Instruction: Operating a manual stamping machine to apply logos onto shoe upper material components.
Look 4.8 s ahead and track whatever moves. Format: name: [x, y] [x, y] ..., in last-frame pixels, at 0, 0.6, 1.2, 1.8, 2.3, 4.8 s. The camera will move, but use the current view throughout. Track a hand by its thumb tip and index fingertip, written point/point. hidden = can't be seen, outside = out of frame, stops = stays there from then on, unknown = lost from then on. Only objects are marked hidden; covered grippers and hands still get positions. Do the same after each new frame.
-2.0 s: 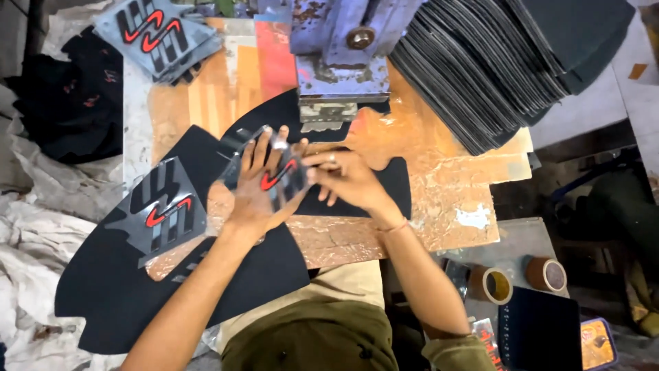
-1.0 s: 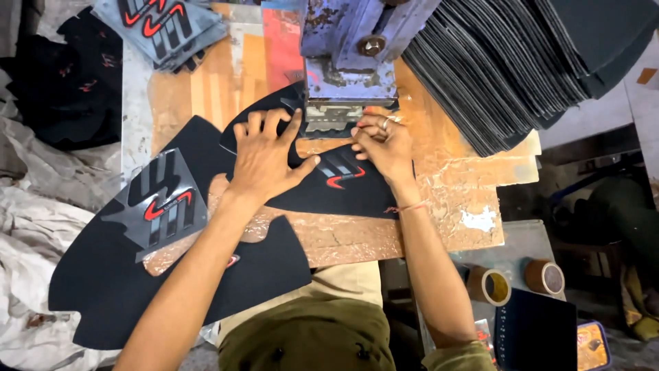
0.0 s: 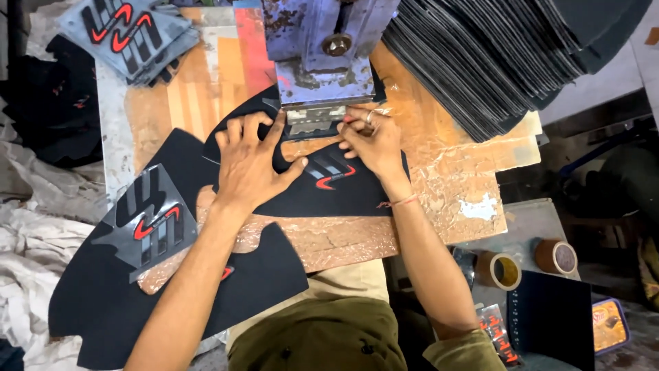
black shoe upper: [132, 301] [161, 308] [240, 272] [228, 263] outside hidden
black shoe upper: [278, 165] [123, 292] stops
clear logo transfer sheet: [149, 223] [154, 221] [249, 200] [320, 322] hidden hidden
clear logo transfer sheet: [307, 124] [122, 225] stops
left hand: [304, 163]/[281, 115] [145, 206]/[107, 178] [242, 173]/[244, 156] [244, 185]/[216, 142] [81, 180]/[85, 177] [328, 221]/[326, 185]
right hand: [342, 127]/[345, 113] [385, 210]/[386, 203] [271, 175]/[266, 156] [336, 315]/[336, 306] [359, 239]/[356, 230] outside

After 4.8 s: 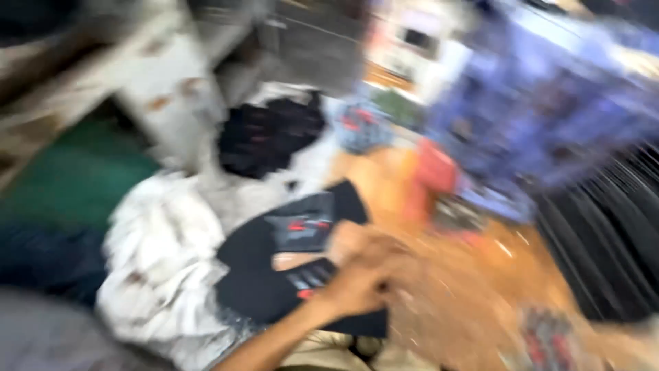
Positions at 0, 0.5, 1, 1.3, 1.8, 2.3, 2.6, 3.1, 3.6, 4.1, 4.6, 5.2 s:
black shoe upper: [263, 270] [263, 270] [263, 270] [263, 270] [263, 270] [263, 270] [263, 270] [263, 270] [263, 270] [263, 270] [249, 283] [314, 299]
black shoe upper: hidden hidden [393, 273] [380, 263] [355, 237] [365, 233] stops
clear logo transfer sheet: [304, 225] [304, 225] [304, 225] [304, 225] [304, 225] [304, 225] [304, 225] [304, 225] [304, 225] [304, 225] [275, 234] [347, 256]
clear logo transfer sheet: [548, 340] [548, 340] [548, 340] [548, 340] [548, 340] [538, 369] [443, 275] [412, 216] [408, 213] [413, 215] hidden hidden
left hand: [393, 294]/[406, 263] [405, 291]/[408, 264] [415, 257]/[402, 220] [404, 256]/[395, 196] [379, 222]/[365, 175] [380, 243]/[386, 212] [376, 257]/[389, 221] [377, 252]/[377, 204] [379, 248]/[379, 204] [379, 249]/[378, 207] [306, 211]/[295, 174] [332, 232]/[343, 219]

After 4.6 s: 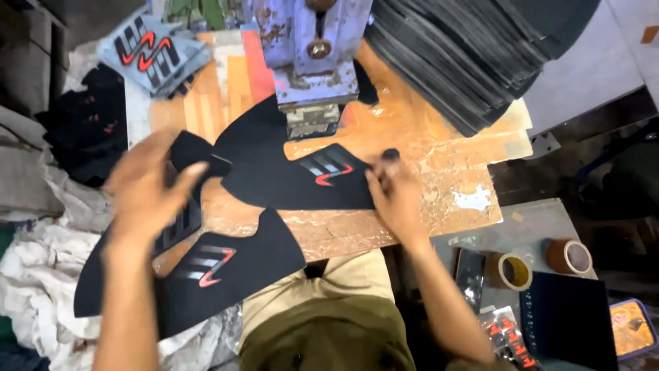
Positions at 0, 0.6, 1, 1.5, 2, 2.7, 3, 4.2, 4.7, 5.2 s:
black shoe upper: [165, 283] [236, 265] [232, 254] [208, 262] [32, 97] hidden hidden hidden hidden hidden
black shoe upper: [276, 165] [276, 165] [276, 165] [276, 165] [276, 165] [276, 165] [276, 165] [237, 242] [144, 264] [144, 264]
black shoe upper: hidden hidden hidden hidden outside outside outside outside [324, 145] [295, 190]
clear logo transfer sheet: [177, 216] [258, 202] [292, 264] hidden hidden hidden hidden hidden hidden hidden
clear logo transfer sheet: hidden hidden hidden hidden hidden hidden hidden [235, 174] [147, 200] [147, 200]
clear logo transfer sheet: [146, 49] [146, 49] [146, 49] [146, 49] [146, 49] [132, 37] [132, 35] [445, 174] stops
left hand: [205, 174]/[170, 139] [240, 183]/[244, 164] [257, 182]/[259, 165] [165, 217]/[130, 188] [137, 137]/[110, 120] [178, 55]/[173, 54] [158, 48]/[150, 41] [204, 179]/[191, 172] [188, 145]/[212, 122] [303, 168]/[265, 110]
right hand: [367, 174]/[373, 165] [272, 186]/[271, 166] [323, 313]/[320, 309] [329, 318]/[332, 310] [360, 226]/[360, 219] [370, 205]/[374, 205] [367, 208]/[371, 205] outside [405, 202]/[379, 182] [348, 173]/[358, 130]

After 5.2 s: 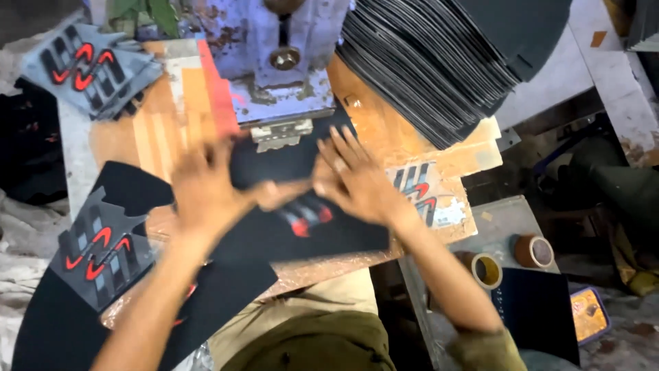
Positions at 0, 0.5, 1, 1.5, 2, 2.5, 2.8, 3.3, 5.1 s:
black shoe upper: [103, 325] [103, 325] [103, 325] [103, 325] [103, 325] [103, 325] [103, 325] [132, 364] hidden
black shoe upper: [263, 211] [245, 194] [244, 189] [247, 186] [242, 185] stops
clear logo transfer sheet: [100, 253] [100, 253] [100, 253] [100, 253] [100, 253] [100, 253] [100, 253] [101, 309] [393, 174]
clear logo transfer sheet: [414, 193] [414, 193] [432, 205] [271, 149] [264, 139] [270, 143] [269, 140] hidden hidden
left hand: [269, 187]/[221, 129] [262, 165]/[220, 117] [269, 199]/[258, 159] [272, 199]/[245, 155] [269, 193]/[243, 149] [270, 196]/[245, 150] [261, 197]/[241, 148] [61, 287]/[33, 284] unknown
right hand: [317, 188]/[323, 142] [325, 154]/[332, 123] [468, 213]/[467, 204] [314, 149]/[310, 135] [313, 141]/[309, 127] [310, 140]/[308, 126] [313, 143]/[313, 135] [346, 226]/[347, 219] [417, 179]/[420, 162]

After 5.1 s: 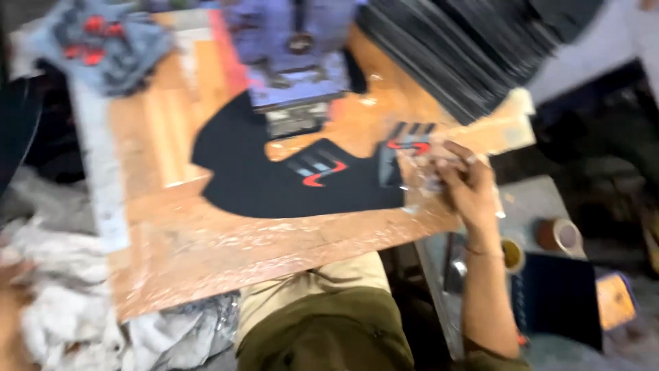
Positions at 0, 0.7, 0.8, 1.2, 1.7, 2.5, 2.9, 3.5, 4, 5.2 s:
black shoe upper: [257, 165] [266, 163] [264, 161] [217, 237] [170, 269] [117, 309] stops
black shoe upper: hidden hidden hidden hidden outside [269, 170] [271, 164] [256, 164] [241, 166] [244, 172]
clear logo transfer sheet: [417, 160] [433, 168] [430, 172] [456, 188] [456, 188] [456, 188] [456, 188] [453, 207] [298, 115] [286, 118]
clear logo transfer sheet: hidden hidden hidden [219, 157] [127, 234] [127, 223] stops
right hand: [443, 166]/[447, 149] [422, 160]/[431, 140] [413, 166]/[420, 150] unknown

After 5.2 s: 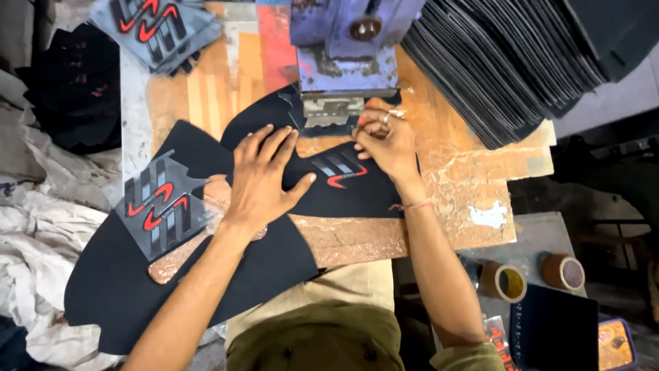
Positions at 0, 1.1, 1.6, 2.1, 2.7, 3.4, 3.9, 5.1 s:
black shoe upper: [139, 291] [139, 291] [139, 291] [195, 327] [242, 250] [207, 253] hidden hidden
black shoe upper: [293, 167] [301, 161] [305, 163] [305, 163] [305, 163] [305, 163] [305, 163] [180, 260]
clear logo transfer sheet: [321, 118] [320, 118] [324, 125] [324, 125] [324, 125] [324, 125] [324, 125] [180, 200]
clear logo transfer sheet: [159, 206] [159, 206] [159, 206] [191, 240] [234, 266] [450, 183] [447, 182] [490, 207]
left hand: [311, 175]/[292, 130] [312, 175]/[296, 132] [266, 169]/[242, 124] [162, 234]/[136, 222] [236, 305]/[235, 300] [221, 238]/[189, 181] [140, 208]/[130, 197] [160, 208]/[108, 193]
right hand: [356, 131]/[359, 112] [359, 128]/[362, 108] [368, 151]/[373, 144] [376, 212]/[382, 208] [302, 165]/[290, 140] [467, 185]/[473, 170] [477, 181]/[482, 161] outside

